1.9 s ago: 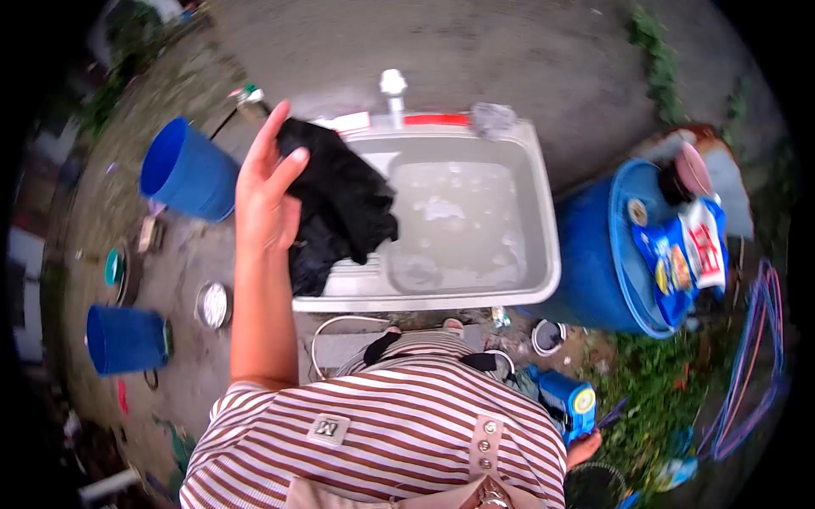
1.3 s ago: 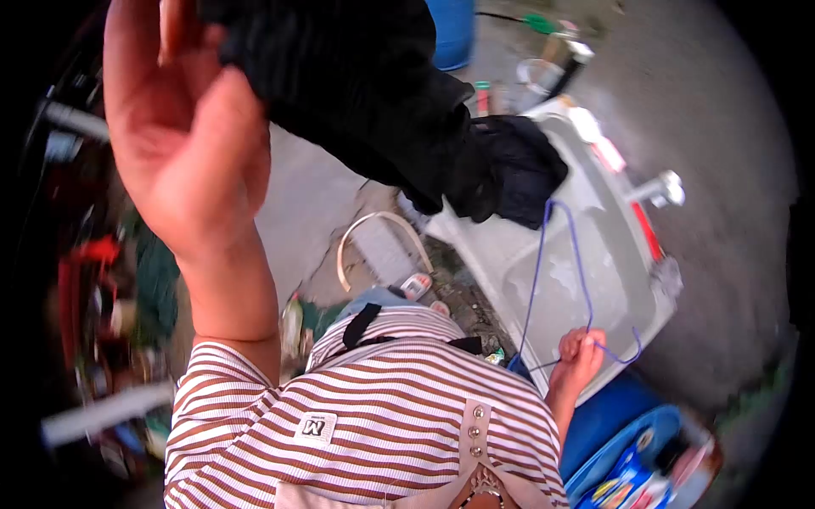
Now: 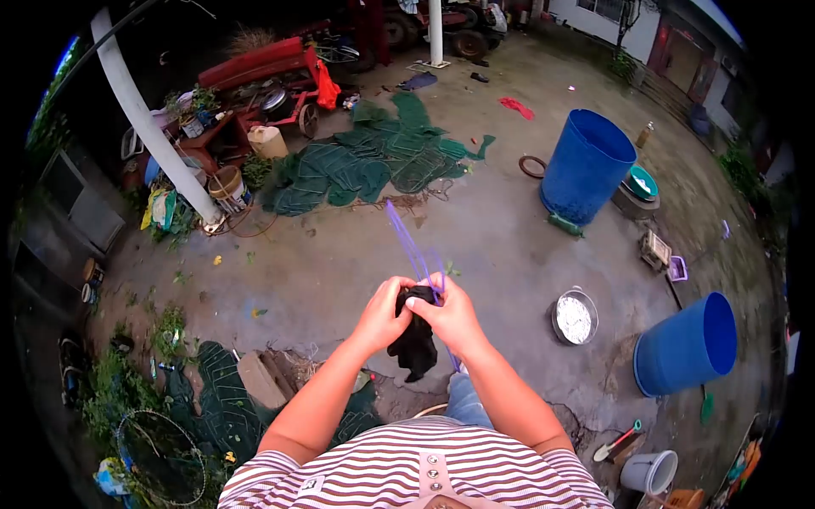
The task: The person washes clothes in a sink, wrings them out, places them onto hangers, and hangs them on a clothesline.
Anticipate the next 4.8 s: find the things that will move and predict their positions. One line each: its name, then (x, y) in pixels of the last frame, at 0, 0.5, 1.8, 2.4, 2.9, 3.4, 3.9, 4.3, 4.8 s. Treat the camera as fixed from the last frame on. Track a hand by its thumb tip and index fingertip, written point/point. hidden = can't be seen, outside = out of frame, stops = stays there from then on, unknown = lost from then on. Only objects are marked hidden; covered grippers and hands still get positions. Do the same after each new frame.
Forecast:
black shorts: (414, 333) (485, 193) (480, 53) (483, 44) (458, 30) (442, 23) (438, 17) (416, 2) outside
dark purple plastic hanger: (427, 277) (531, 149) (499, 40) (477, 35) (449, 22) (436, 18) (427, 9) outside outside
left hand: (408, 307)/(410, 284) (423, 182)/(428, 181) (478, 42)/(477, 41) (462, 28)/(464, 26) (437, 22)/(439, 19) (424, 19)/(425, 15) (418, 34)/(414, 33) (399, 51)/(397, 52) (406, 58)/(403, 59)
right hand: (411, 301)/(419, 289) (522, 158)/(525, 154) (509, 52)/(511, 47) (507, 49)/(505, 48) (485, 23)/(484, 23) (453, 19)/(451, 20) (438, 11)/(436, 11) outside outside

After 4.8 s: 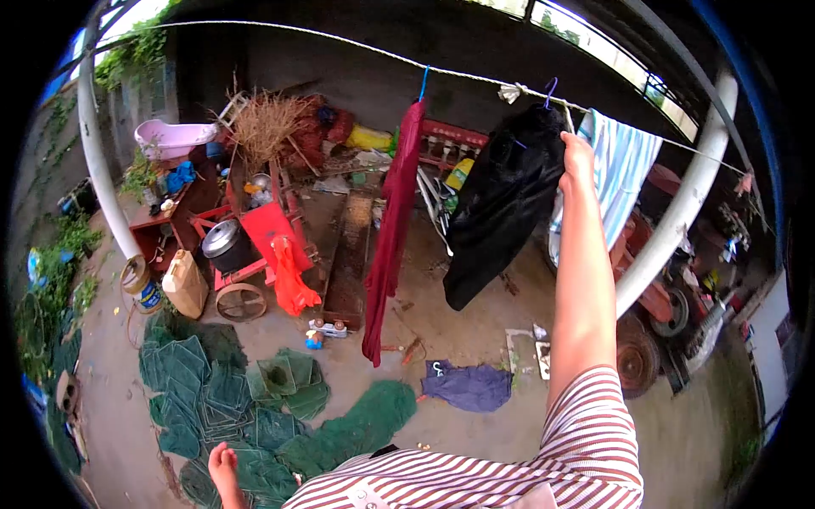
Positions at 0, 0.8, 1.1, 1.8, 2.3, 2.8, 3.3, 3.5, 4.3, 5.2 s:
left hand: (224, 450)/(223, 443) outside unknown
right hand: (562, 133)/(556, 134) (411, 317)/(406, 313) (208, 490)/(196, 484) (113, 506)/(112, 506) unknown

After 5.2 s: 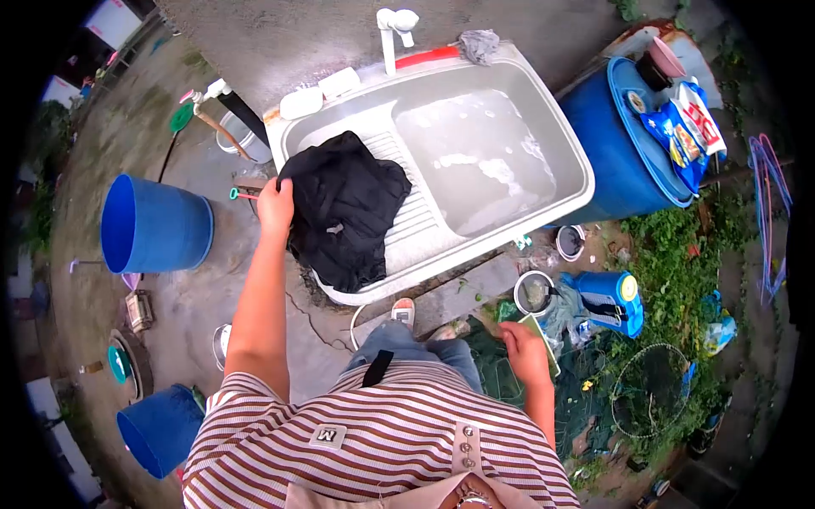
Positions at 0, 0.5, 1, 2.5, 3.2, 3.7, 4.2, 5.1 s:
black long-sleeved shirt: (341, 201) (501, 73) (478, 135) (480, 136) (574, 23) (477, 157) (476, 177) (548, 40)
left hand: (287, 179)/(285, 179) outside (403, 113)/(381, 104) (438, 184)/(429, 150) outside (448, 142)/(446, 124) (449, 141)/(440, 122) (460, 133)/(484, 161)
right hand: (506, 334)/(505, 327) (451, 180)/(468, 131) (527, 136)/(531, 119) (493, 147)/(481, 143) outside (481, 133)/(479, 122) (476, 138)/(480, 128) (573, 28)/outside

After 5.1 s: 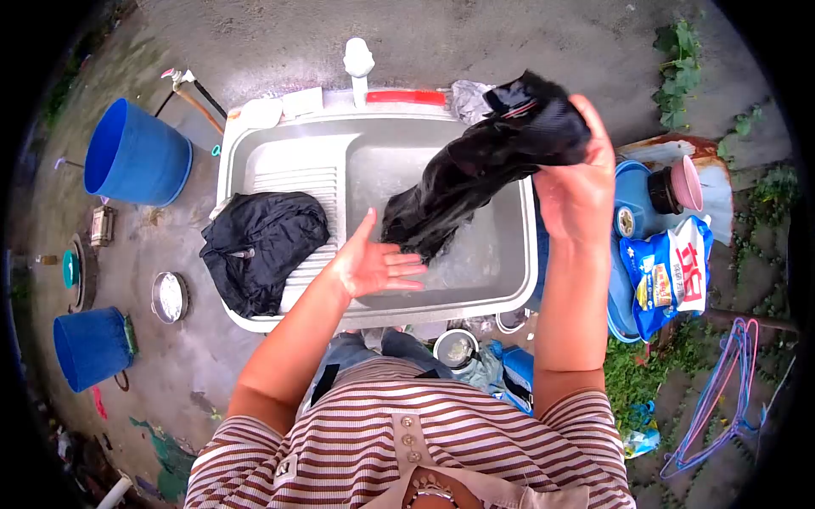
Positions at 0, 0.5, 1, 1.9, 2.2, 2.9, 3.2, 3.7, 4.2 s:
black long-sleeved shirt: (484, 159) (510, 187) (422, 231) (426, 215) (417, 260) (436, 250) (417, 257) (416, 238) (410, 269)
left hand: (380, 212)/(405, 242) (418, 211)/(441, 208) (413, 218)/(435, 209) (426, 263)/(390, 248) (384, 200)/(425, 220) (415, 220)/(463, 232) (458, 253)/(443, 237) (408, 204)/(430, 237) (439, 242)/(422, 246)
right hand: (530, 153)/(548, 105) (605, 171)/(588, 134) (452, 237)/(403, 229) (400, 223)/(411, 220) (396, 237)/(406, 238) (493, 198)/(476, 182) (443, 192)/(441, 184) (479, 186)/(459, 160) (432, 202)/(435, 191)

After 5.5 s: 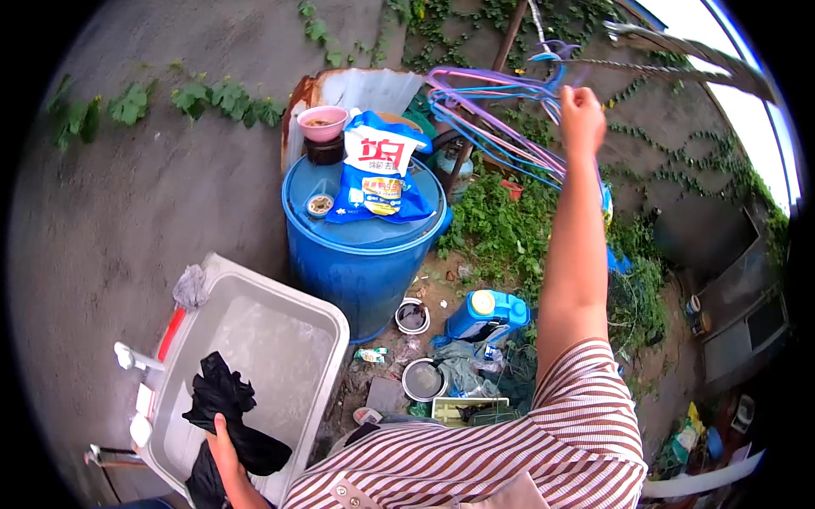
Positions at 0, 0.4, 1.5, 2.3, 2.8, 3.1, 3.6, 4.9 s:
black long-sleeved shirt: (232, 414) (226, 461) outside hidden hidden hidden hidden hidden
light purple plastic hanger: (509, 112) (514, 124) outside hidden hidden hidden hidden hidden
left hand: (217, 414)/(213, 406) (200, 461)/(209, 456) outside unknown
right hand: (565, 87)/(570, 99) (571, 111)/(568, 119) outside unknown

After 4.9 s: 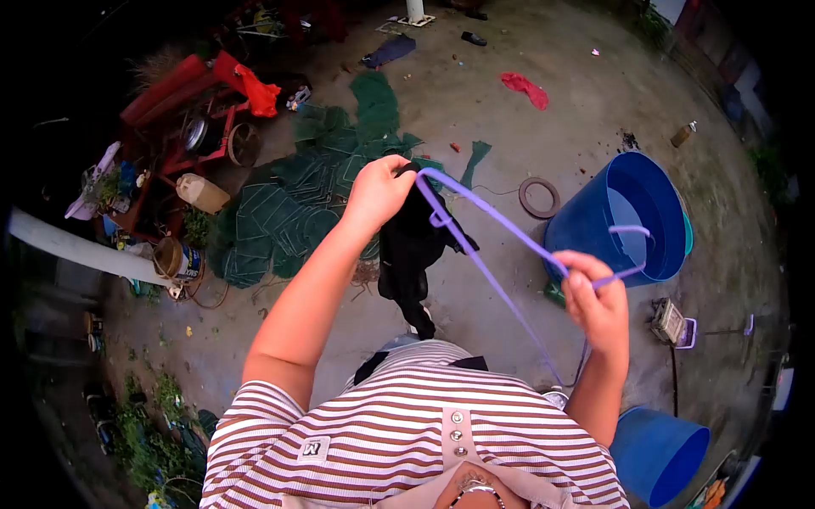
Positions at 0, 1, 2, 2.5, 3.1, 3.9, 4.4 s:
black long-sleeved shirt: (414, 248) (499, 30) (458, 3) outside outside outside outside
light purple plastic hanger: (541, 274) (535, 32) outside outside outside outside outside
left hand: (411, 173)/(412, 171) (487, 18)/(486, 9) outside outside outside outside (332, 16)/(335, 17)
right hand: (574, 275)/(561, 258) (529, 18)/(517, 13) (520, 0)/outside outside outside outside outside

